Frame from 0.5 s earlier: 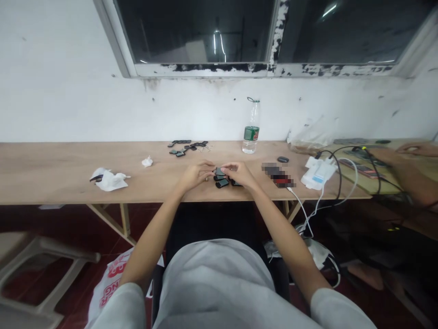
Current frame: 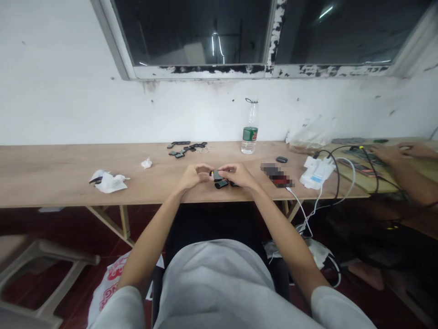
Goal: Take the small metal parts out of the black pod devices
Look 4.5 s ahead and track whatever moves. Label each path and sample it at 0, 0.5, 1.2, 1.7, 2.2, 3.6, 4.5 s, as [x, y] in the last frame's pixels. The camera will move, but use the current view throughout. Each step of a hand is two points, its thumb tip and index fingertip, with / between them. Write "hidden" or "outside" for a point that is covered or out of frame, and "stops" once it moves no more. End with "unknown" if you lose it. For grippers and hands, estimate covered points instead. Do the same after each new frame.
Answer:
black pod device: [218, 179] [218, 179] [218, 179] [217, 178] [217, 165] [217, 173] [217, 177]
left hand: [214, 180]/[214, 171] [215, 177]/[215, 168] [204, 175]/[202, 172] [202, 183]/[201, 180] [205, 171]/[205, 168] [212, 176]/[210, 170] [203, 182]/[202, 179]
right hand: [218, 173]/[217, 172] [218, 171]/[217, 170] [223, 170]/[224, 169] [218, 178]/[219, 177] [216, 166]/[216, 165] [218, 171]/[217, 170] [235, 178]/[235, 178]

